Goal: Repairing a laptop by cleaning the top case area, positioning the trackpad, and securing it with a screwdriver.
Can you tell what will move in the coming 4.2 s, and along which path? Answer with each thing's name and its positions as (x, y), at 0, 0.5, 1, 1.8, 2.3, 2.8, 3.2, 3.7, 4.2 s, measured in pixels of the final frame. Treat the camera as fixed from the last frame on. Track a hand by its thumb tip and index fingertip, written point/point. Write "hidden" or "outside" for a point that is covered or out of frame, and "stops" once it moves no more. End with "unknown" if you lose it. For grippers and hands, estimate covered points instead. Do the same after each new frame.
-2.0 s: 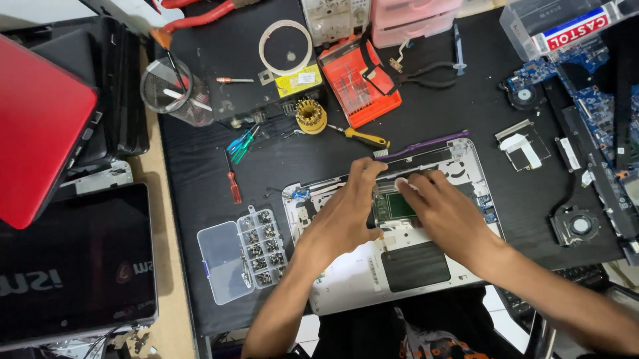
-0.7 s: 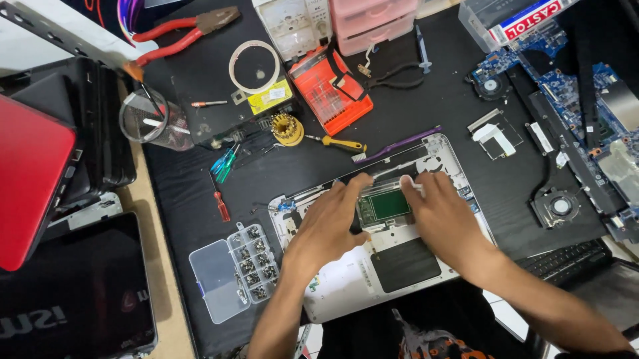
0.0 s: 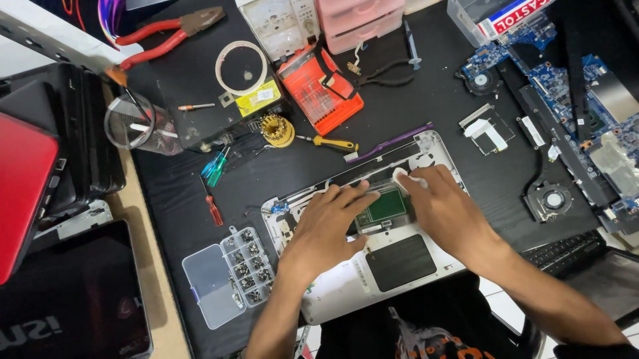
green trackpad module: (383, 206) (385, 204) (386, 205) (386, 198) (382, 206) (383, 205) (372, 212) (379, 208) (400, 249)
crumpled white tissue: (400, 176) (413, 202) (417, 214) (364, 198) (365, 227) (361, 223) (394, 208) (389, 72) (389, 72)
left hand: (365, 239)/(377, 197) (371, 236)/(376, 186) (372, 236)/(378, 187) (362, 243)/(366, 171) (360, 238)/(365, 175) (359, 240)/(361, 170) (362, 245)/(360, 171) (366, 247)/(366, 187) (385, 288)/(378, 223)
right hand: (419, 191)/(402, 180) (448, 229)/(414, 201) (447, 249)/(417, 212) (365, 218)/(352, 212) (384, 249)/(367, 238) (373, 243)/(363, 236) (400, 222)/(386, 223) (394, 191)/(378, 161) (422, 278)/(395, 230)

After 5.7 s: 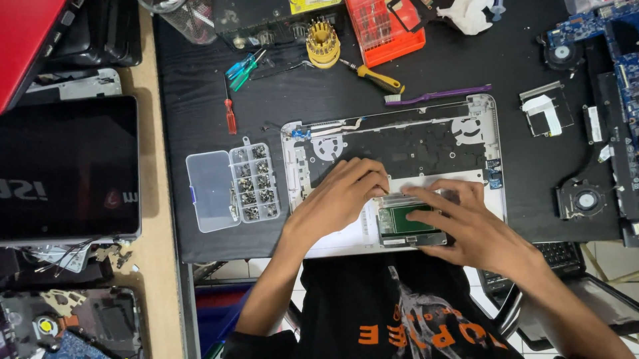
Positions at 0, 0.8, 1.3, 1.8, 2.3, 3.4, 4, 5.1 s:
green trackpad module: (410, 219) (404, 220) (405, 216) (396, 188) stops
silver laptop top case: (393, 177) (393, 177) (393, 177) (385, 145) stops
left hand: (380, 188)/(383, 192) (383, 188)/(383, 191) (383, 184)/(380, 187) (369, 161)/(367, 165) (372, 193)/(375, 155) (367, 209)/(377, 155) (363, 206)/(376, 155) (375, 200)/(379, 172)
right hand: (417, 254)/(408, 220) (412, 256)/(410, 227) (407, 242)/(417, 232) (401, 212)/(403, 202) (411, 216)/(411, 210) (420, 215)/(405, 188) (446, 204)/(405, 194) (474, 192)/(473, 190)

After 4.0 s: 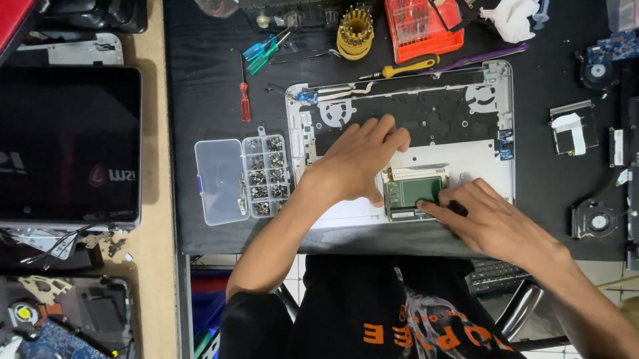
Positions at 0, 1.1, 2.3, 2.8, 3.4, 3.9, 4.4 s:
green trackpad module: (414, 193) (427, 190) (481, 191) (488, 189) (465, 188) (451, 191) (447, 190)
left hand: (376, 208)/(397, 157) (393, 204)/(400, 176) (441, 219)/(431, 212) (444, 209)/(425, 212) (433, 223)/(426, 217) (427, 224)/(428, 210) (427, 224)/(431, 209)
right hand: (461, 214)/(423, 201) (492, 205)/(493, 203) (495, 194)/(484, 190) (485, 207)/(474, 204) (498, 199)/(485, 195) (491, 196)/(481, 193) (483, 199)/(475, 196)

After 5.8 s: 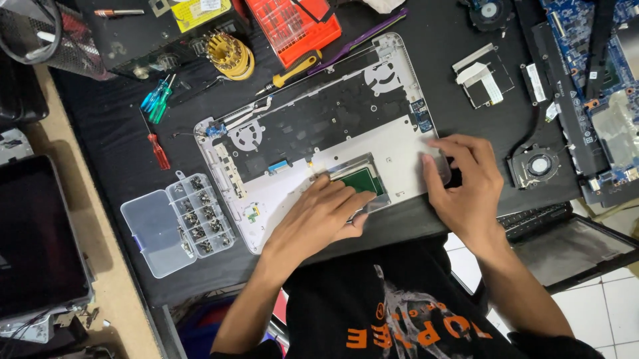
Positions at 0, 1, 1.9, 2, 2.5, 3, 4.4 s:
yellow and black screwdriver: (293, 72) (293, 72) (293, 72) (293, 72) (289, 79) (308, 71) (226, 109)
left hand: (367, 212)/(369, 199) (366, 211)/(361, 203) (344, 209)/(340, 191) (334, 201)/(329, 186) (147, 139)/(158, 127) (113, 152)/(117, 145) (115, 174)/(133, 173)
right hand: (428, 152)/(431, 143) (373, 201)/(364, 191) (366, 181)/(356, 168) (351, 162)/(344, 152) (297, 83)/(277, 65) (312, 70)/(301, 61) (187, 115)/(197, 93)

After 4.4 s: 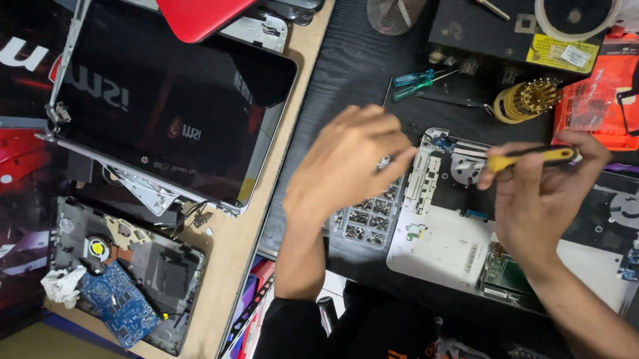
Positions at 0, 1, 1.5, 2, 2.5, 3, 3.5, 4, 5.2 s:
yellow and black screwdriver: (529, 158) (396, 187) (408, 183) (436, 166) (440, 164) (479, 175) (583, 212) outside (584, 242)
tiny screw: hidden hidden hidden (383, 179) (379, 183) (410, 184) (491, 203) (566, 225) (539, 254)
left hand: (412, 150)/(409, 154) (354, 163)/(361, 163) (353, 165)/(361, 165) (370, 198)/(380, 179) (368, 198)/(376, 191) (410, 196)/(403, 192) (481, 198)/(472, 195) (551, 209)/(537, 220) (495, 244)/(492, 236)
right hand: (530, 152)/(555, 141) (379, 190)/(385, 184) (394, 186)/(418, 171) (429, 169)/(454, 148) (434, 166)/(460, 145) (476, 178)/(513, 168) (593, 221)/outside outside (587, 252)/(628, 231)

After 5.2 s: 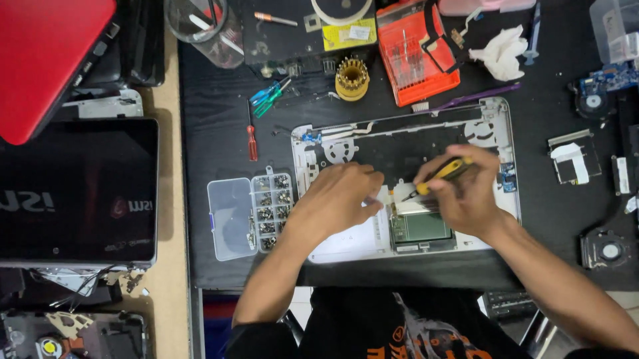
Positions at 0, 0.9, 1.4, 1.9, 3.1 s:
yellow and black screwdriver: (440, 177) (409, 206) (386, 209) (386, 205) (389, 199)
left hand: (373, 206)/(369, 201) (372, 209)/(363, 207) (367, 205)/(360, 210) stops
right hand: (433, 185)/(453, 155) (391, 215)/(406, 197) (389, 223)/(378, 208) (429, 217)/(389, 219) (430, 219)/(400, 215)

